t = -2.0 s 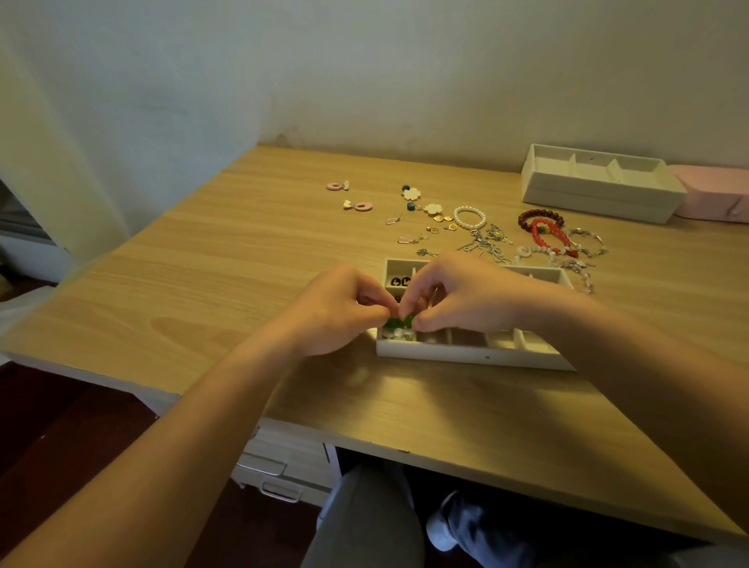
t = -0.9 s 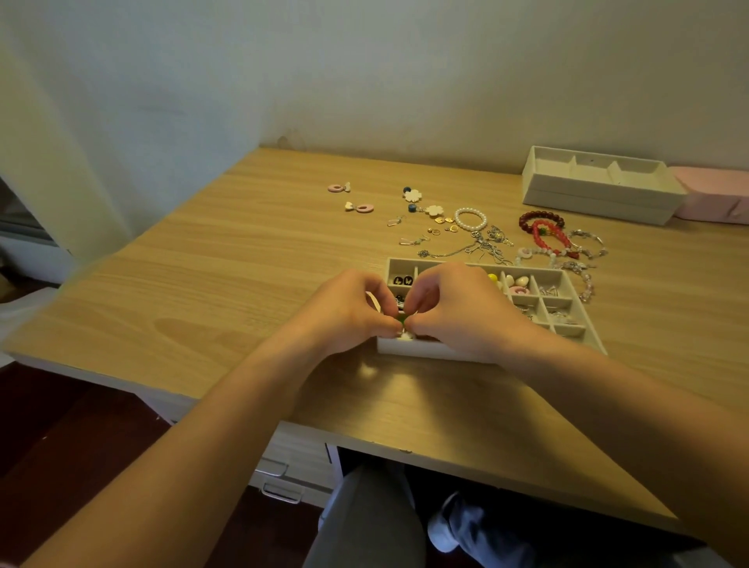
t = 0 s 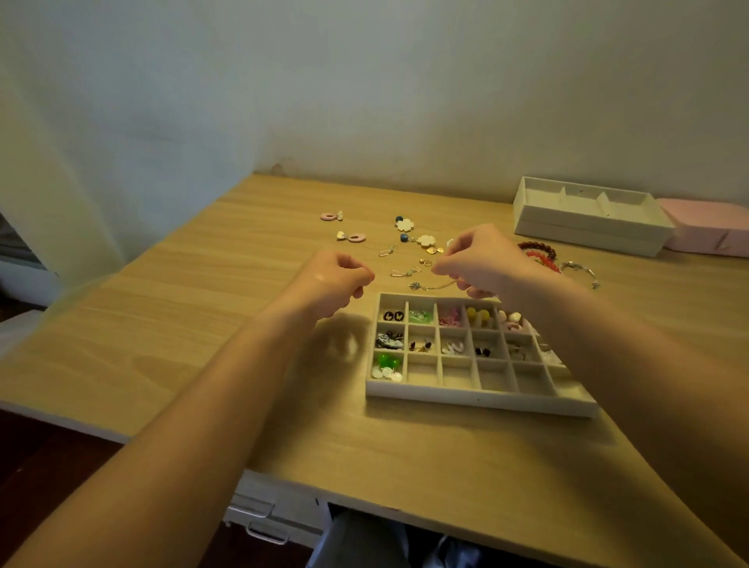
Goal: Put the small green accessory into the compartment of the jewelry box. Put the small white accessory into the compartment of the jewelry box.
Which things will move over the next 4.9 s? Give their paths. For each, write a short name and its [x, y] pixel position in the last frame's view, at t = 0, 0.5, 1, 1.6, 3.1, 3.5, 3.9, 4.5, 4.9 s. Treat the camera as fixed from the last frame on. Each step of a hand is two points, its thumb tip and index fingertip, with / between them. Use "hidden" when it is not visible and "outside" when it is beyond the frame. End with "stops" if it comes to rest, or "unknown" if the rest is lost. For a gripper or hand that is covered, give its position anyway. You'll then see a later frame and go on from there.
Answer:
pale pink-white drop earring: [403, 273] [408, 273] [419, 231] [437, 250] [438, 292] [440, 300] [428, 362] [422, 367] [424, 375]
left hand: [368, 275]/[374, 280] [407, 269]/[407, 267] [413, 235]/[412, 229] [431, 246]/[431, 248] [419, 305]/[429, 300] [426, 313]/[431, 304] [425, 363]/[423, 355] [416, 361]/[432, 370] [412, 362]/[430, 375]
right hand: [432, 267]/[439, 266] [420, 249]/[410, 249] [417, 244]/[409, 237] [447, 252]/[438, 248] [444, 274]/[440, 276] [445, 278]/[441, 281] [430, 342]/[429, 345] [418, 357]/[415, 358] [420, 362]/[419, 362]

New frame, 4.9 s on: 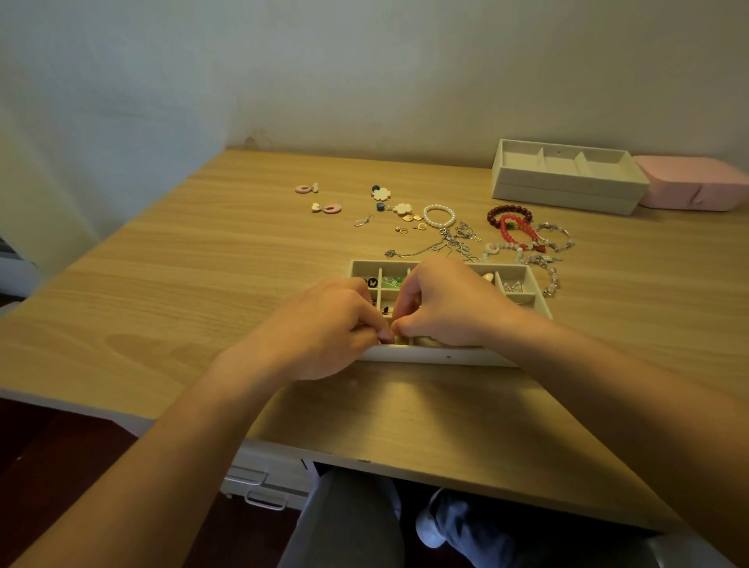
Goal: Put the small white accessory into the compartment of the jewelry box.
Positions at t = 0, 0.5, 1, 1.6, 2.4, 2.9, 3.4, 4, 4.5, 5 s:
pale pink-white drop earring: [363, 221] [363, 221] [363, 221] [370, 215] [362, 268] [399, 297] [401, 317] [385, 336] stops
left hand: [383, 325]/[401, 337] [361, 312]/[391, 327] [356, 233]/[374, 239] [366, 206]/[364, 214] [376, 255]/[371, 250] [387, 320]/[396, 307] [410, 332]/[412, 320] [360, 332]/[388, 339] [371, 325]/[390, 328] [376, 320]/[397, 332]
right hand: [392, 325]/[391, 325] [407, 298]/[387, 313] [412, 231]/[393, 244] [371, 201]/[358, 196] [391, 249]/[378, 243] [407, 282]/[402, 282] [392, 316]/[381, 314] [383, 324]/[376, 319] [387, 299]/[386, 297] [402, 319]/[393, 340]

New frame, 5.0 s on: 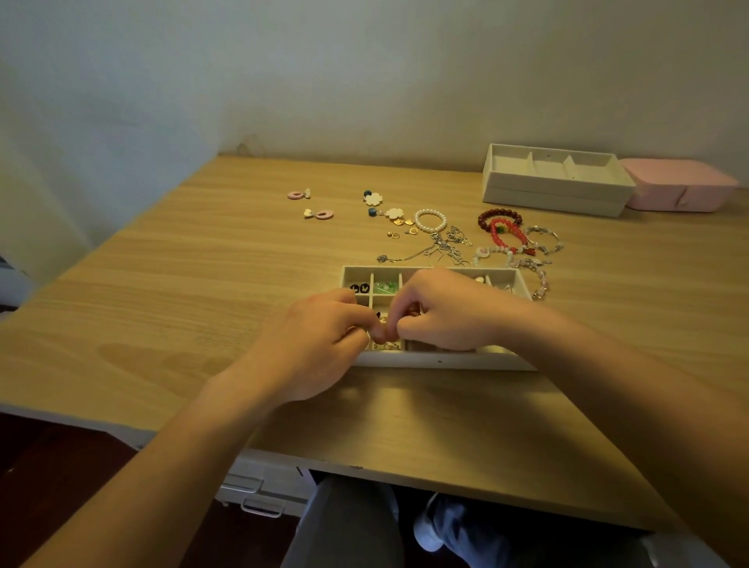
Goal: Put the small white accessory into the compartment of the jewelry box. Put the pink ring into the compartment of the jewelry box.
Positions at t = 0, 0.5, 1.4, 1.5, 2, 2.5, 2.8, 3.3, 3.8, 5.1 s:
pink ring earring with cream heart: [321, 214] [321, 214] [324, 218] [328, 210] [424, 272] [433, 290] [427, 303] [426, 292] [431, 291] [426, 333]
left hand: [367, 327]/[389, 337] [329, 246]/[348, 256] [331, 215]/[318, 215] [334, 210]/[321, 212] [429, 288]/[419, 276] [441, 297]/[428, 280] [429, 286]/[431, 272] [430, 273]/[422, 266] [433, 292]/[422, 260] [429, 336]/[423, 307]
right hand: [393, 324]/[385, 345] [378, 230]/[363, 243] [377, 196]/[369, 204] [386, 204]/[374, 211] [415, 265]/[407, 278] [421, 282]/[397, 280] [418, 300]/[405, 274] [420, 290]/[410, 263] [424, 268]/[420, 269] [419, 323]/[425, 331]

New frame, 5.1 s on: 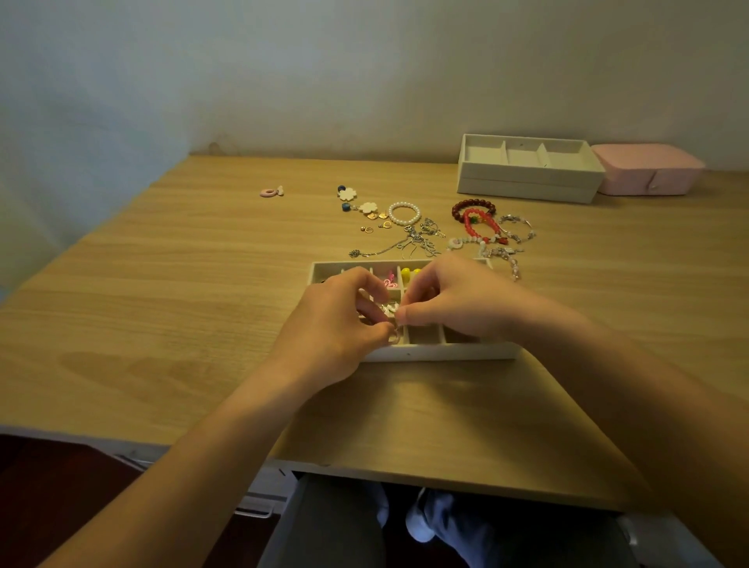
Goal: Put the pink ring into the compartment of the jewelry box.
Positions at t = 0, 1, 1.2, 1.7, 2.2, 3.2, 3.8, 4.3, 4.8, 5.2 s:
pink ring earring with cream heart: [270, 192] [270, 192] [270, 192] [270, 192] [270, 192] [342, 190] [392, 258] [389, 275] [383, 308] [378, 325]
left hand: [398, 329]/[390, 300] [361, 335]/[380, 330] [358, 336]/[378, 333] [347, 319]/[367, 314] [273, 231]/[268, 217] [345, 172]/[341, 170] [386, 258]/[395, 238] [381, 279]/[379, 259] [376, 313]/[377, 277] [375, 335]/[375, 304]
right hand: [386, 317]/[393, 324] [385, 319]/[385, 318] [385, 314]/[389, 320] [383, 295]/[385, 298] [339, 211]/[331, 219] [354, 183]/[347, 182] [402, 263]/[392, 250] [399, 280]/[398, 278] [386, 321]/[383, 308] [381, 326]/[370, 332]

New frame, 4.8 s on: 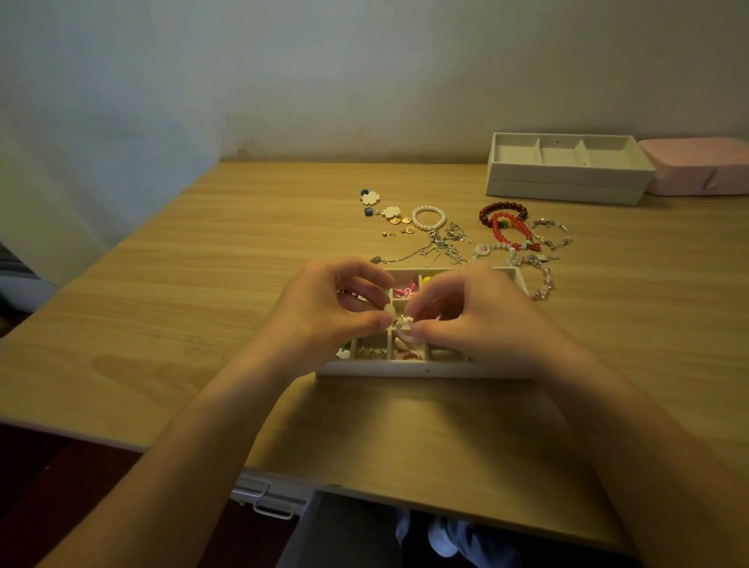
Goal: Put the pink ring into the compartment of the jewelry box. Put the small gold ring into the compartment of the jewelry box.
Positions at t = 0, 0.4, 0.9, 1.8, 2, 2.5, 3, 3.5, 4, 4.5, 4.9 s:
pink ring earring with cream heart: [400, 321] [395, 339] [393, 341] [408, 346] stops
small gold ring: [389, 234] [389, 234] [389, 234] [389, 234] [389, 234] [389, 234] [389, 234] [389, 234] [389, 234] [391, 235] [430, 216]
left hand: [394, 326]/[394, 288] [393, 348]/[392, 317] [389, 350]/[389, 320] [406, 341]/[407, 329] [406, 337]/[406, 335] [396, 323]/[406, 326] [415, 344]/[403, 335] [367, 251]/[365, 256] [367, 229]/[368, 222] [391, 233]/[392, 233] [425, 218]/[427, 208]
right hand: [404, 334]/[402, 321] [399, 340]/[388, 345] [425, 339]/[380, 340] [424, 331]/[404, 336] [420, 332]/[407, 337] [420, 326]/[410, 332] [418, 325]/[411, 329] [416, 245]/[397, 250] [415, 224]/[394, 221] [429, 206]/[414, 203] [438, 217]/[429, 211]

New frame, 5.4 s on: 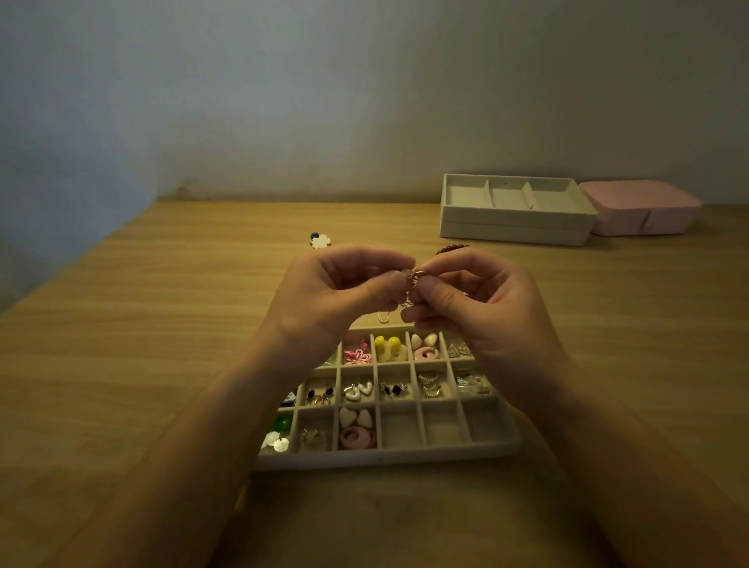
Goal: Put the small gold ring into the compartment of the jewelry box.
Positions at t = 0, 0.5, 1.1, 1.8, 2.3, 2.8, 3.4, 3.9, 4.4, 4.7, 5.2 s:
small gold ring: [413, 276] [412, 280] [413, 281] [412, 285] [411, 288] [405, 302] [396, 353] [397, 387] [397, 437] [389, 429] [391, 435]
left hand: [400, 284]/[412, 260] [411, 301]/[412, 271] [405, 290]/[416, 282] [402, 285]/[419, 292] [402, 290]/[414, 301] [394, 298]/[401, 310] [386, 361]/[385, 349] [374, 400]/[386, 388] [361, 377]/[379, 376] [367, 362]/[385, 365] [361, 347]/[375, 349]
right hand: [428, 285]/[418, 272] [425, 290]/[415, 282] [423, 286]/[418, 282] [426, 289]/[412, 275] [426, 288]/[414, 281] [423, 302]/[407, 293] [402, 349]/[392, 332] [405, 381]/[393, 380] [393, 419]/[377, 422] [388, 411]/[372, 409] [396, 396]/[376, 419]

